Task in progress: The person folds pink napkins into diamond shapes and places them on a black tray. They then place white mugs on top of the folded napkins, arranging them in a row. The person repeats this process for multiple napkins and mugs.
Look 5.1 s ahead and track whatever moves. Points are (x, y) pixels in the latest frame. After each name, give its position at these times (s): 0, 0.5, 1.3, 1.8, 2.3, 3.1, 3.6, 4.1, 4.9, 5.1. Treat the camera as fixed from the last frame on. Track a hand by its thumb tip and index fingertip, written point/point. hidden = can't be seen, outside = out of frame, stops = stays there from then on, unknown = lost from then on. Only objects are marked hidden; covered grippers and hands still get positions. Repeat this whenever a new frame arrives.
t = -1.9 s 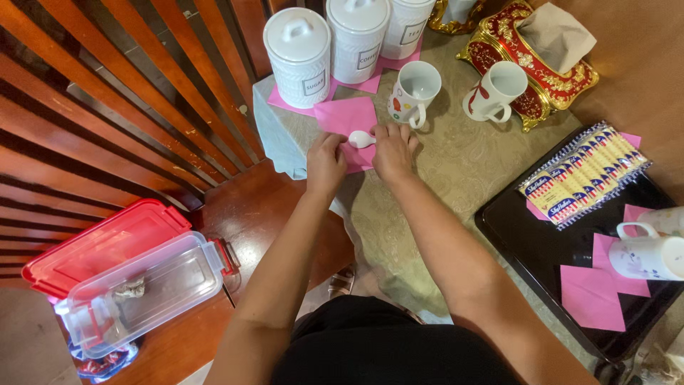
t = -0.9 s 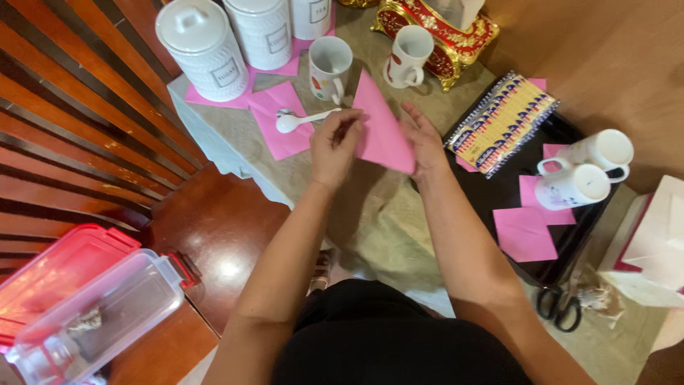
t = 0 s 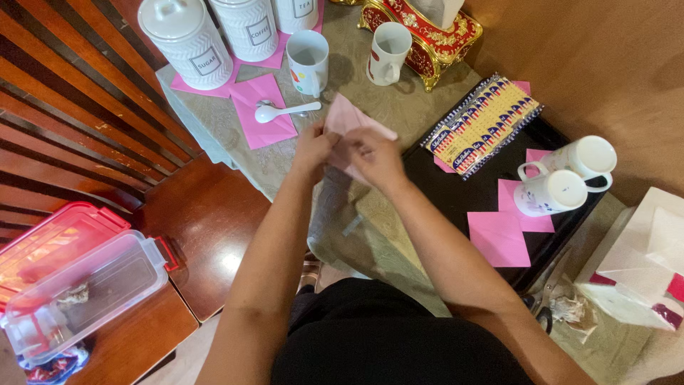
pink paper napkin: (355, 134) (355, 150) (350, 144) (353, 150) (356, 147) stops
left hand: (339, 134)/(338, 128) (336, 132)/(332, 128) (351, 141)/(352, 126) (338, 137)/(346, 127) (356, 136)/(350, 112) (369, 156)/(361, 122) (369, 160)/(362, 124) (368, 160)/(351, 118) (368, 144)/(353, 111) (369, 146)/(358, 114)
right hand: (348, 153)/(344, 140) (361, 127)/(373, 120) (369, 136)/(355, 119) (377, 140)/(354, 123) (376, 138)/(368, 126) (378, 134)/(376, 128) (381, 138)/(369, 131) (382, 132)/(377, 126) (379, 139)/(370, 134) (379, 139)/(370, 135)

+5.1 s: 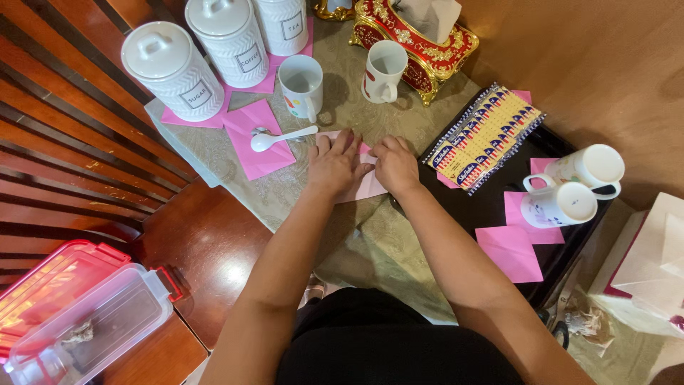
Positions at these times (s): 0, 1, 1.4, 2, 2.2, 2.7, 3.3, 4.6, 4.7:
left hand: (371, 168)/(358, 135) (340, 170)/(329, 147) (325, 154)/(310, 130) (339, 161)/(342, 152) (340, 161)/(343, 152) (351, 176)/(343, 149) (348, 178)/(342, 152) (348, 178)/(352, 160) (349, 178)/(352, 160)
right hand: (380, 158)/(371, 155) (367, 152)/(353, 145) (364, 155)/(346, 145) (360, 156)/(350, 138) (361, 157)/(351, 142) (369, 155)/(359, 152) (379, 161)/(353, 138) (363, 146)/(345, 134) (360, 153)/(350, 143)

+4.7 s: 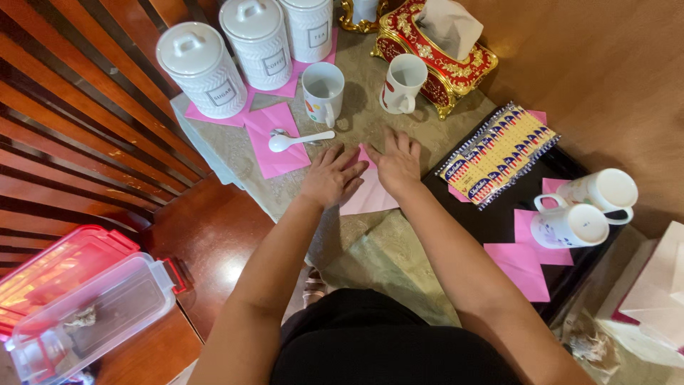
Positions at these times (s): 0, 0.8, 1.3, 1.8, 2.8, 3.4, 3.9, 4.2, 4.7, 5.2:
pink paper napkin: (369, 184) (367, 188) (363, 184) (367, 193) (364, 195) (358, 175) (358, 179) (366, 185) stops
left hand: (360, 181)/(365, 164) (361, 183)/(367, 164) (342, 194)/(339, 171) (337, 166)/(341, 157) (346, 172)/(348, 168) (334, 162)/(332, 159) (338, 163)/(331, 155) (353, 172)/(361, 161) (350, 164)/(353, 159) (348, 165)/(351, 146)
right hand: (373, 157)/(363, 148) (371, 161)/(355, 149) (364, 155)/(357, 151) (375, 164)/(369, 163) (356, 165)/(353, 156) (369, 159)/(375, 133) (366, 163)/(371, 153) (370, 161)/(374, 151) (384, 172)/(386, 157) (381, 169)/(380, 159)

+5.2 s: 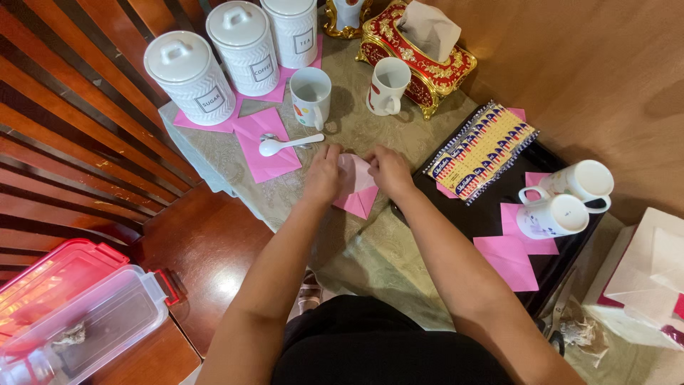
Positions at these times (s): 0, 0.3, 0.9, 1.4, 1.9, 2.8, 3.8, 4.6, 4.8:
left hand: (339, 168)/(340, 149) (340, 170)/(347, 158) (340, 167)/(341, 157) (327, 178)/(311, 169) (340, 179)/(333, 172) (344, 187)/(341, 182) (339, 176)/(340, 167) stops
right hand: (371, 171)/(370, 161) (374, 176)/(366, 171) (372, 178)/(363, 172) (355, 177)/(348, 164) (349, 181)/(341, 159) (350, 172)/(336, 157) (353, 163)/(349, 157) (349, 163)/(340, 159) (352, 163)/(340, 158)

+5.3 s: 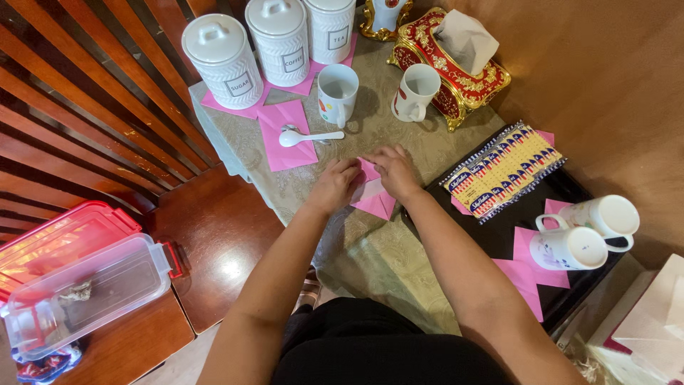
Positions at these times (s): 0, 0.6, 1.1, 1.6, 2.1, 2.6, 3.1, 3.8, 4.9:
left hand: (359, 180)/(361, 170) (361, 184)/(362, 176) (358, 192)/(367, 177) (358, 192)/(366, 176) (360, 190)/(367, 178) (360, 202)/(369, 171) (367, 190)/(373, 179) (354, 183)/(371, 172) (351, 174)/(360, 167)
right hand: (376, 168)/(362, 156) (373, 169)/(363, 159) (377, 166)/(370, 156) (369, 166)/(361, 160) (376, 165)/(358, 158) (373, 164)/(374, 152) (400, 164)/(410, 152) (370, 167)/(371, 160) (394, 183)/(406, 160)

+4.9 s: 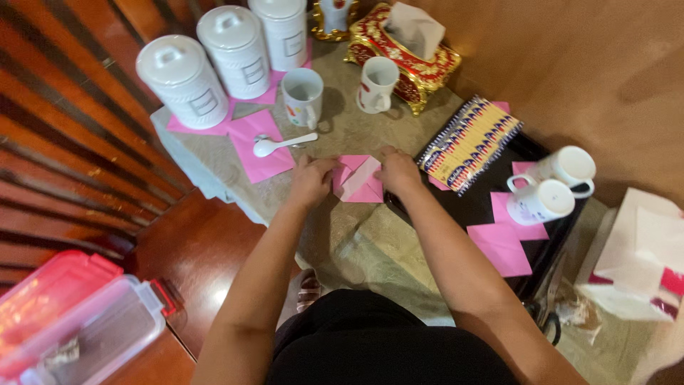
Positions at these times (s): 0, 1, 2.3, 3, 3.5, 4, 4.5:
pink paper napkin: (358, 179) (411, 160) (417, 173) (465, 158) (450, 131) (492, 134) (544, 171)
white mug with purple flowers: (540, 202) (540, 202) (540, 202) (558, 203) (555, 178) (456, 188) (453, 189)
left hand: (333, 174)/(340, 166) (399, 155)/(407, 153) (403, 164)/(409, 164) (448, 152)/(454, 153) (428, 131)/(431, 124) (467, 132)/(471, 130) (524, 164)/(529, 164)
right hand: (375, 175)/(383, 151) (415, 185)/(421, 181) (469, 185)/(473, 181) (532, 208)/(592, 192) (534, 181)/(597, 169) (433, 208)/(464, 168) (564, 196)/(605, 183)

